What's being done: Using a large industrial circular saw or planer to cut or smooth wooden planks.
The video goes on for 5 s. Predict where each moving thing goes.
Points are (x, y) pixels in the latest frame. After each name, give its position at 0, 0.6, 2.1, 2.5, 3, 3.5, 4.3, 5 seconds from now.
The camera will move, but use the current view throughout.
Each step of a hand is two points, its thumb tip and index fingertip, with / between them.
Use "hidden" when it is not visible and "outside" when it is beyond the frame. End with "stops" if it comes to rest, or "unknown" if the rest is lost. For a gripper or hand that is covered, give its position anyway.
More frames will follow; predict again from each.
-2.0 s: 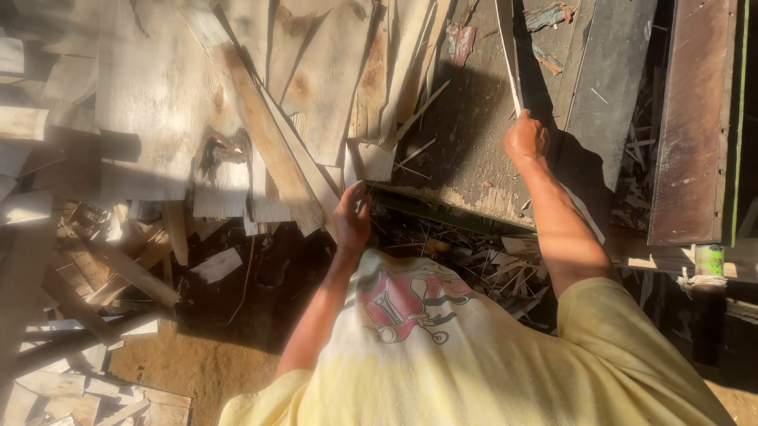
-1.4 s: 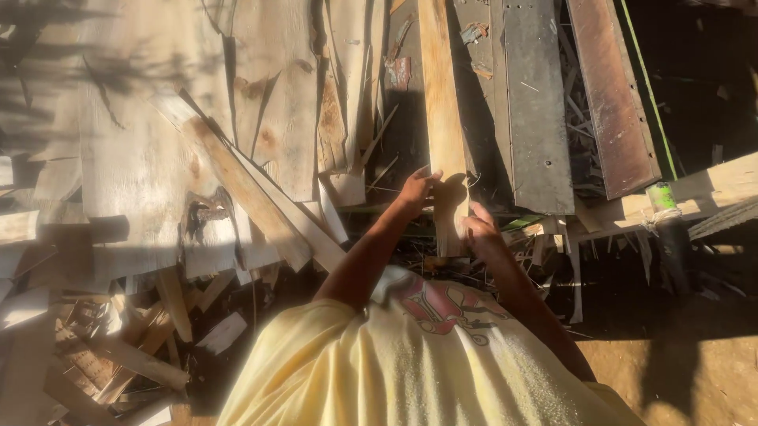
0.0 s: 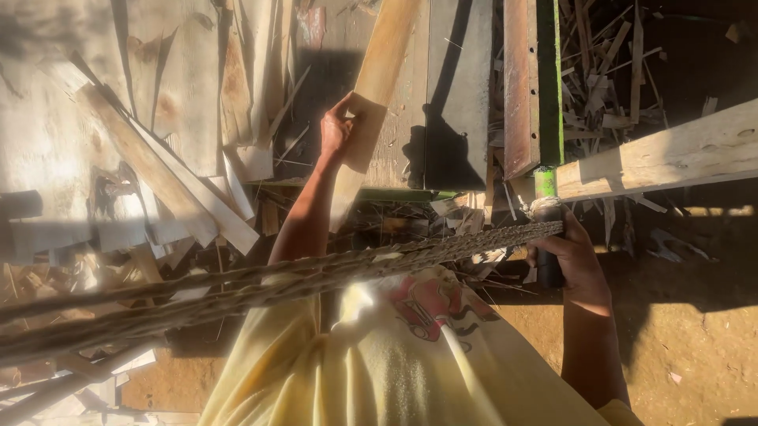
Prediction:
long tan veneer strip: (377, 83) (368, 133) (343, 64) (321, 91) (379, 67) (372, 87) (357, 88) (156, 114)
green cutter lever with rusty blade and black handle: (535, 89) (507, 125) (500, 129) (501, 129) (520, 133) (527, 126) (512, 104) (499, 140)
left hand: (354, 120)/(348, 97) (297, 182)/(295, 161) (306, 69)/(305, 60) (292, 114)/(297, 107) (386, 97)/(376, 90) (409, 113)/(398, 108) (376, 103)/(370, 103) (227, 157)/(218, 142)
right hand: (531, 238)/(535, 214) (505, 238)/(509, 220) (489, 231)/(506, 208) (498, 232)/(512, 213) (511, 231)/(527, 218) (525, 231)/(539, 213) (495, 218)/(503, 205) (488, 210)/(501, 202)

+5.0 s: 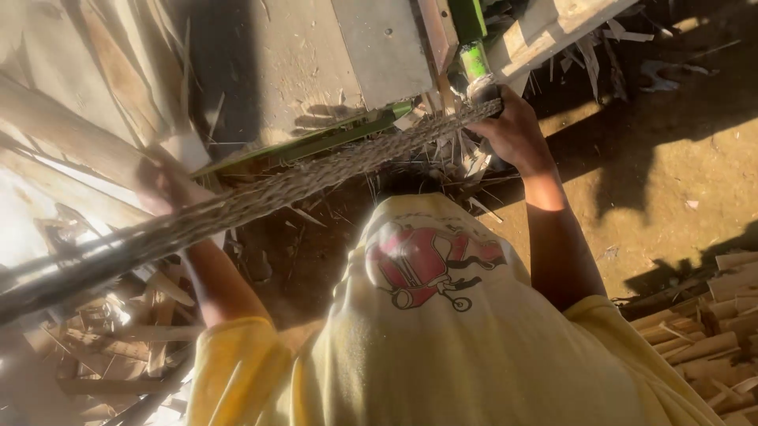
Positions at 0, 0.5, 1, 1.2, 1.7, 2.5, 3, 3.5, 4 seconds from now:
long tan veneer strip: (77, 140) hidden hidden hidden hidden hidden (154, 95) stops
green cutter lever with rusty blade and black handle: (456, 26) outside outside outside stops
pale veneer strip: hidden hidden (532, 5) outside (502, 29) (525, 63) (353, 47) (387, 28) outside
left hand: (186, 153)/(171, 140) (394, 114)/(399, 114) (439, 63)/(427, 57) (546, 44)/(548, 35) (562, 25)/(571, 15) (509, 120)/(487, 99) (359, 63)/(359, 65) (362, 12)/(366, 14) (414, 34)/(402, 26)
right hand: (466, 117)/(481, 102) (417, 111)/(421, 77) (493, 88)/(490, 86) (498, 51)/(503, 40) (476, 39)/(483, 28) (526, 107)/(522, 101) (432, 83)/(434, 25) (461, 98)/(452, 93) (443, 64)/(434, 63)

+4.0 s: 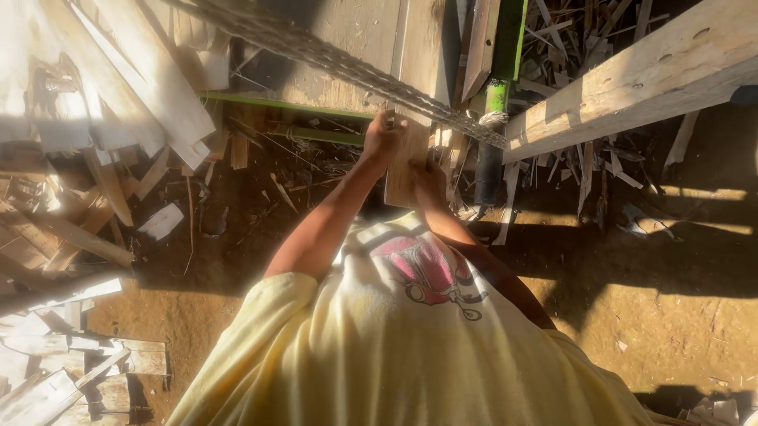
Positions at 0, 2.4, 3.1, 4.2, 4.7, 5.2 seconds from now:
long tan veneer strip: (148, 65) (148, 65) (148, 65) (64, 60) outside hidden
green cutter lever with rusty blade and black handle: (497, 45) (450, 48) outside outside hidden hidden
pale veneer strip: (417, 89) hidden (181, 80) (136, 74) (62, 104) hidden
pair of narrow veneer strips: (112, 83) (112, 83) (112, 83) (112, 83) outside hidden
right hand: (413, 160)/(408, 156) (449, 195)/(458, 181) (244, 123)/(254, 105) (203, 110)/(207, 92) (141, 164)/(140, 136) outside

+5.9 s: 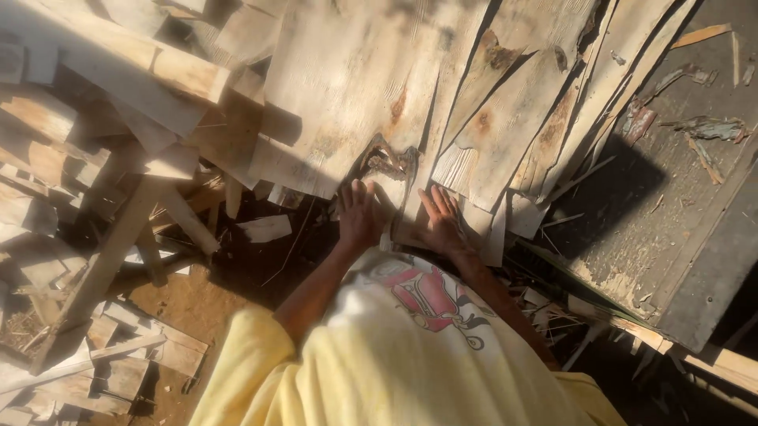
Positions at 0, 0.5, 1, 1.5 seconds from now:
wide veneer sheet with dark knot hole: (355, 83) (355, 83) (353, 56) (371, 46)
left hand: (382, 215)/(372, 182) (362, 203)/(349, 174) (269, 173)/(256, 182) (272, 164)/(268, 162)
right hand: (414, 231)/(423, 189) (399, 230)/(405, 182) (401, 220)/(409, 183) (419, 179)/(446, 155)

